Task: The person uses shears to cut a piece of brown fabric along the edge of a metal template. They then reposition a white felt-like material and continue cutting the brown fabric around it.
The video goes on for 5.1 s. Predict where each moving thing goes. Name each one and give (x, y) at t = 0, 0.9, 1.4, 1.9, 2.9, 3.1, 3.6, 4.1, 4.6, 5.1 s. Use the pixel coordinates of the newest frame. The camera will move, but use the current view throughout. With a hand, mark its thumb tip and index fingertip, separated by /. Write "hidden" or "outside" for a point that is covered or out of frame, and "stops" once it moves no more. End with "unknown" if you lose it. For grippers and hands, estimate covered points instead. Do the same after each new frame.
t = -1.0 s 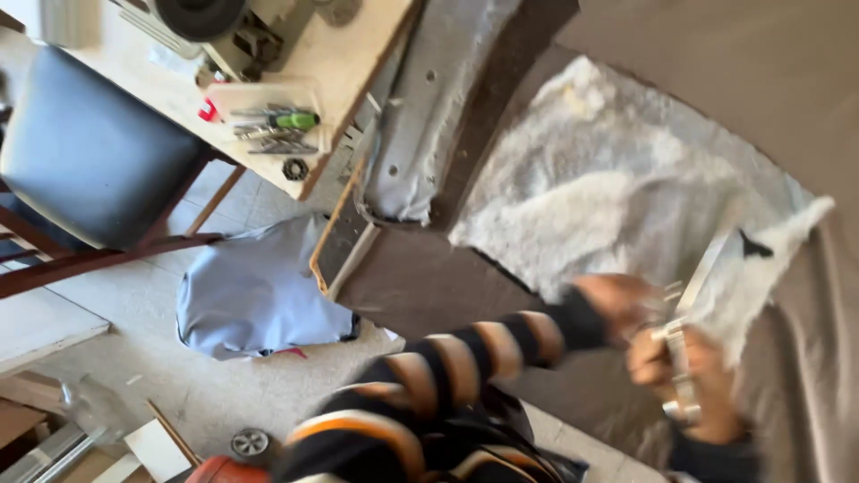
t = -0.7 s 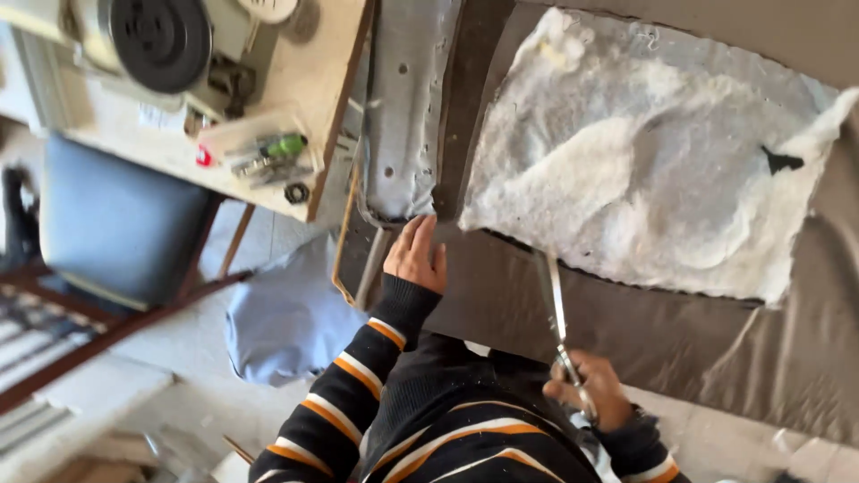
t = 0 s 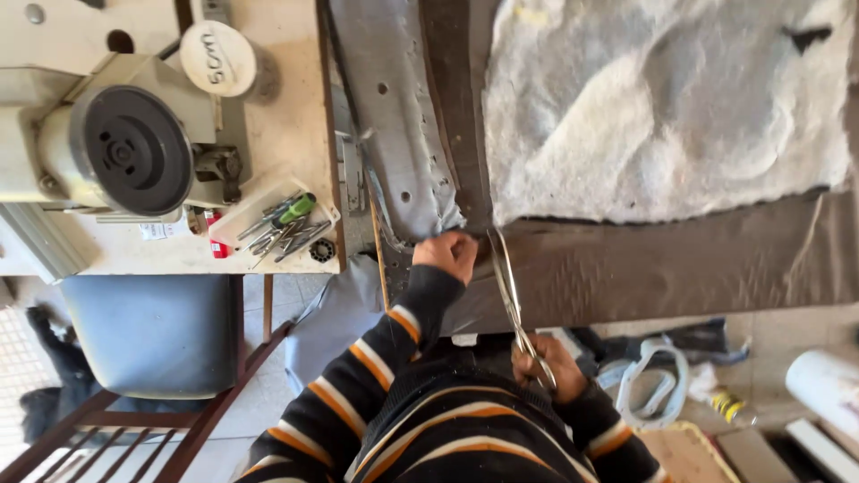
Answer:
large metal shears: (517, 319) (502, 261) (504, 259) (499, 233) (502, 192) (500, 189) (497, 165) (490, 144) (491, 113) (491, 79)
thin brown fabric strip: hidden hidden hidden hidden (477, 214) (476, 209) (474, 190) (472, 173) (464, 177) (455, 161)
left hand: (473, 242)/(473, 248) (486, 226)/(489, 229) (484, 227)/(489, 231) (479, 229)/(481, 233) (475, 236)/(476, 241) (473, 236)/(474, 241) (468, 239)/(469, 247) (460, 239)/(461, 247) (447, 239)/(447, 247) (430, 234)/(433, 241)
right hand: (514, 354)/(523, 366) (489, 304)/(501, 309) (483, 301)/(506, 314) (482, 273)/(501, 290) (484, 225)/(502, 250) (480, 222)/(501, 246) (474, 195)/(493, 222) (469, 165)/(482, 192) (467, 136)/(477, 167) (470, 101)/(472, 140)

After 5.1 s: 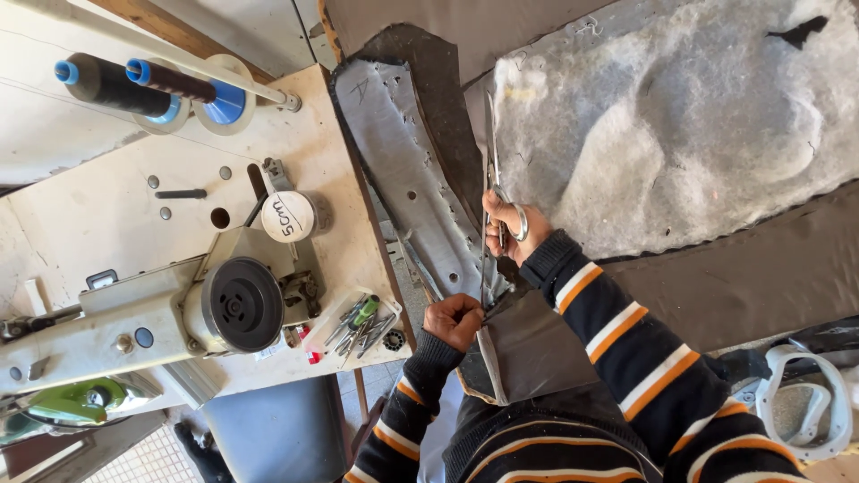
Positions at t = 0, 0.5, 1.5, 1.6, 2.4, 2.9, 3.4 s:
large metal shears: (494, 170) (492, 146) (490, 119) (490, 119) (489, 123) (490, 144) (772, 277)
thin brown fabric strip: (483, 241) (477, 230) (476, 215) (476, 215) (476, 218) (464, 320) (467, 430)
left hand: (478, 311)/(482, 317) (468, 315)/(472, 320) (467, 322)/(470, 328) (466, 323)/(469, 329) (466, 338)/(470, 349) (472, 386)/(477, 391) (461, 472)/(459, 475)
right hand: (480, 194)/(492, 222) (475, 163)/(485, 195) (468, 130)/(484, 166) (467, 130)/(485, 162) (464, 131)/(487, 158) (475, 164)/(492, 206) (735, 321)/(767, 329)

